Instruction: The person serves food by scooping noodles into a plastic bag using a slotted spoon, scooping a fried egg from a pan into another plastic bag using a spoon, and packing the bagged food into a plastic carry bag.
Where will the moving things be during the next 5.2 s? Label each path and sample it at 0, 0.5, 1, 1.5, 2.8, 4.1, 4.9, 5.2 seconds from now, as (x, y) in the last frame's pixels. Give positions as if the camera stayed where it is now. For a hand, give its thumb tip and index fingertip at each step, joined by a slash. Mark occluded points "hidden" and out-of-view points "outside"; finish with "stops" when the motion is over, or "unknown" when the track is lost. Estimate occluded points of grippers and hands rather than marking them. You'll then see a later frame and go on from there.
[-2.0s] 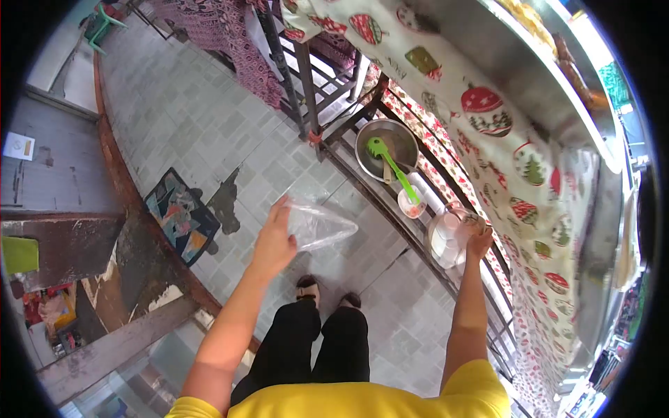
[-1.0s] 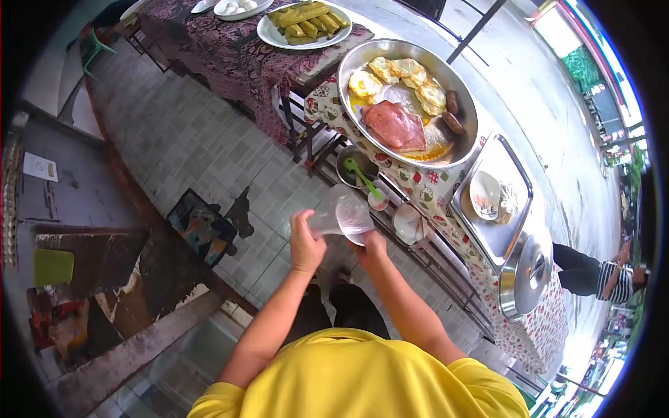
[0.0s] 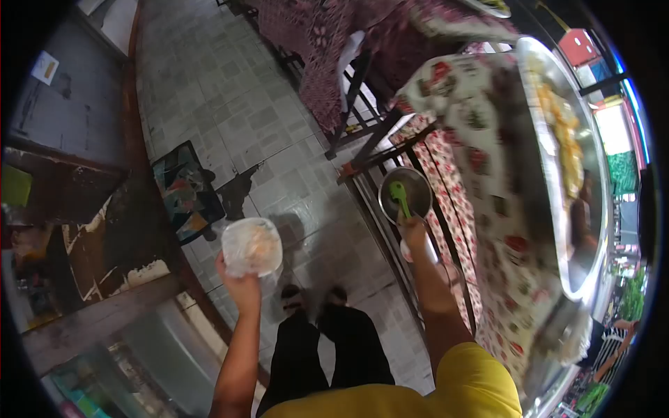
small clear plastic bag: (249, 249) (262, 237) (247, 235) (166, 277) (149, 219) outside outside outside
small white patterned bowl: (253, 247) (267, 234) (253, 234) (170, 272) (156, 212) outside (504, 1) outside
metal serving spoon: hidden (417, 212) (434, 209) (201, 271) hidden (574, 139) (600, 118) (622, 140)
left hand: (248, 258)/(232, 248) (258, 245)/(246, 231) (243, 247)/(228, 231) (160, 296)/(149, 262) (103, 246)/(162, 210) outside outside outside
right hand: (402, 221)/(402, 221) (426, 212)/(429, 210) (434, 227)/(439, 227) (186, 353)/(215, 323) unknown

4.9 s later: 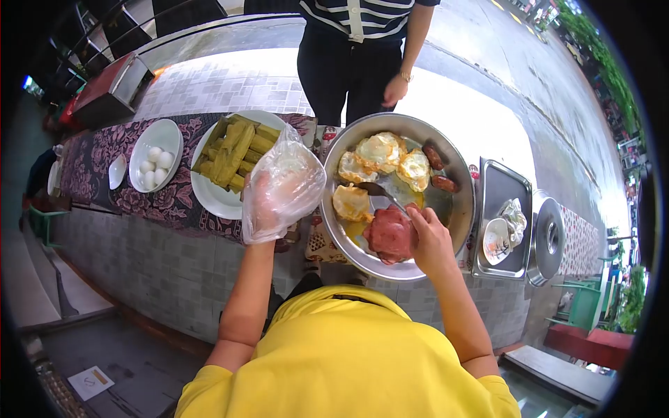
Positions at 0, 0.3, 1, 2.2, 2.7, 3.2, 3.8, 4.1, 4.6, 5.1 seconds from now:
small clear plastic bag: (282, 186) (278, 190) (276, 192) (347, 170) (382, 201) (338, 188) (455, 204) (478, 226) (498, 250) (483, 234)
small white patterned bowl: (290, 181) (285, 183) (283, 186) (353, 172) (395, 197) (350, 184) (465, 204) (487, 219) (507, 247) (490, 235)
metal serving spoon: (389, 198) (423, 155) (403, 149) (457, 174) (453, 179) (439, 233) hidden hidden hidden hidden
fried egg: (380, 152) (380, 152) (371, 153) (413, 151) (390, 193) (340, 179) (443, 188) (453, 195) (462, 207) (463, 201)
left hand: (260, 175)/(272, 170) (257, 179)/(267, 171) (251, 184)/(264, 177) (317, 151)/(334, 145) (368, 167)/(385, 170) (316, 171)/(327, 163) (437, 199)/(437, 191) (464, 217)/(456, 204) (480, 248)/(472, 235) (438, 249)/(435, 244)
right hand: (413, 228)/(410, 213) (441, 179)/(439, 171) (423, 160)/(420, 160) (487, 189)/(479, 188) (491, 223)/(487, 201) (455, 256)/(452, 255) (479, 252)/(488, 249) (489, 314)/(497, 312) (507, 269)/(498, 271) (492, 254)/(488, 243)

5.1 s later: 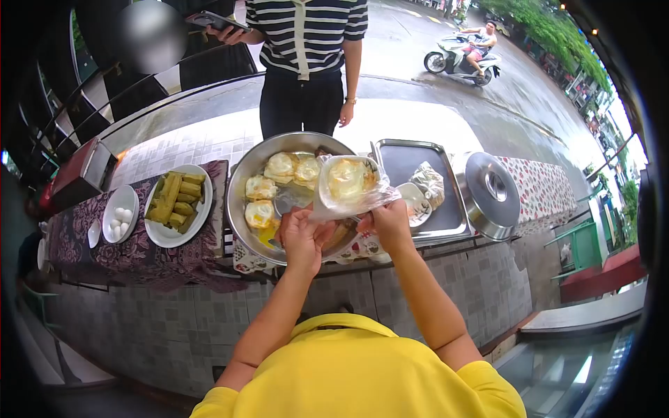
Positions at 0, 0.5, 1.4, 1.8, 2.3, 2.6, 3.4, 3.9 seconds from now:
small clear plastic bag: (352, 188) (330, 200) (417, 206) (432, 184) (420, 176) (414, 171) (408, 160) (419, 143)
small white patterned bowl: (348, 183) (324, 201) (412, 213) (428, 194) (419, 181) (413, 177) (404, 165) (402, 161)
fried egg: (350, 179) (322, 198) (415, 210) (432, 188) (417, 177) (413, 173) (408, 158) (421, 150)
left hand: (315, 217)/(311, 214) (272, 195)/(273, 191) (390, 195)/(388, 193) (412, 169)/(408, 170) (393, 171)/(393, 170) (393, 166)/(395, 161) (406, 173)/(408, 147) (411, 137)/(411, 129)
right hand: (369, 202)/(361, 195) (343, 221)/(341, 192) (437, 213)/(429, 201) (450, 188)/(441, 176) (437, 177)/(420, 157) (435, 173)/(417, 154) (418, 160)/(409, 150) (437, 134)/(431, 134)

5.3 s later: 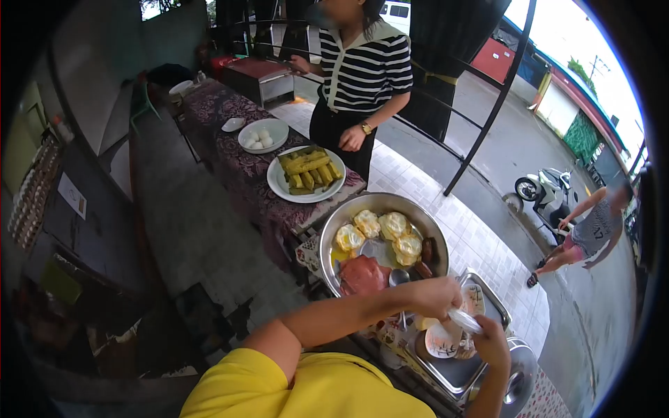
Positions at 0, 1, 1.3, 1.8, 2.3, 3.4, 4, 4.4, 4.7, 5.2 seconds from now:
small clear plastic bag: (464, 319) (480, 322) (476, 330) (491, 334) (451, 332) (453, 338) stops
metal serving spoon: (401, 291) (401, 291) (401, 291) (401, 291) (401, 291) (410, 288) (415, 289) (401, 302) (373, 304) (313, 330)
left hand: (444, 321)/(451, 309) (462, 348)/(460, 351) (471, 320)/(474, 318) (482, 330)/(492, 317) (478, 304)/(483, 299) (405, 299)/(400, 283) (406, 307)/(402, 297) (397, 319)/(398, 311) (370, 331)/(371, 322) (267, 364)/(258, 361)
right hand: (471, 340)/(472, 319) (472, 334)/(470, 335) (468, 341)/(470, 339) (480, 338)/(493, 318) (457, 332)/(453, 329) (489, 341)/(492, 337) (483, 379)/(478, 384) (392, 362)/(381, 361) (364, 339)/(353, 337) (326, 349)/(312, 357)

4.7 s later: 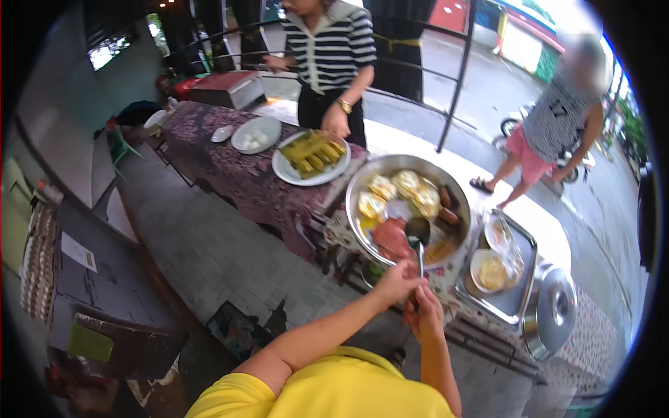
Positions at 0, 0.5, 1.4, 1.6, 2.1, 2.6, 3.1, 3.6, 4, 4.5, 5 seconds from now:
metal serving spoon: (420, 251) (366, 301) hidden hidden hidden hidden hidden hidden hidden hidden hidden
domed steel lid: (552, 311) (552, 311) (552, 311) (552, 311) (552, 311) (564, 307) (505, 187) (403, 202) (408, 208) (407, 207) (413, 209)
left hand: (423, 279)/(421, 271) (331, 349)/(320, 350) (326, 320)/(325, 318) (365, 302)/(362, 301) (483, 265)/(484, 259) (448, 227)/(449, 223) (366, 167)/(365, 166) (348, 185)/(345, 183) (351, 197)/(348, 183) (342, 199)/(334, 187) (309, 237)/(312, 235)
right hand: (422, 287)/(410, 289) (383, 315)/(373, 327) (374, 281)/(373, 282) (400, 308)/(399, 313) (565, 317)/(566, 318) (577, 301)/(581, 296) (535, 175)/(531, 154) (413, 187)/(417, 172) (417, 191)/(424, 176) (419, 189)/(422, 181) (337, 254)/(331, 253)

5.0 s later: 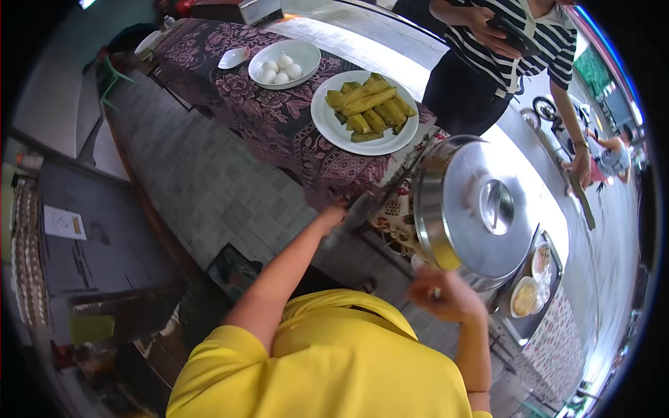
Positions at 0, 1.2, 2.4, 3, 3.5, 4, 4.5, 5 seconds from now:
translucent white carry bag: hidden (295, 213) (410, 416) (496, 414) (545, 393) (560, 373) (580, 345) (568, 309)
left hand: (348, 212)/(351, 208) (277, 220)/(280, 208) (440, 415)/(448, 406) (507, 408)/(504, 402) (553, 387)/(549, 385) (553, 382)/(562, 380) (569, 343)/(588, 324) (557, 312)/(581, 287)
right hand: (418, 299)/(410, 294) (294, 204)/(304, 213) (430, 414)/(445, 398) outside/(509, 413) (543, 397)/(547, 391) (546, 380)/(553, 369) (586, 358)/(591, 355) (563, 310)/(567, 302)

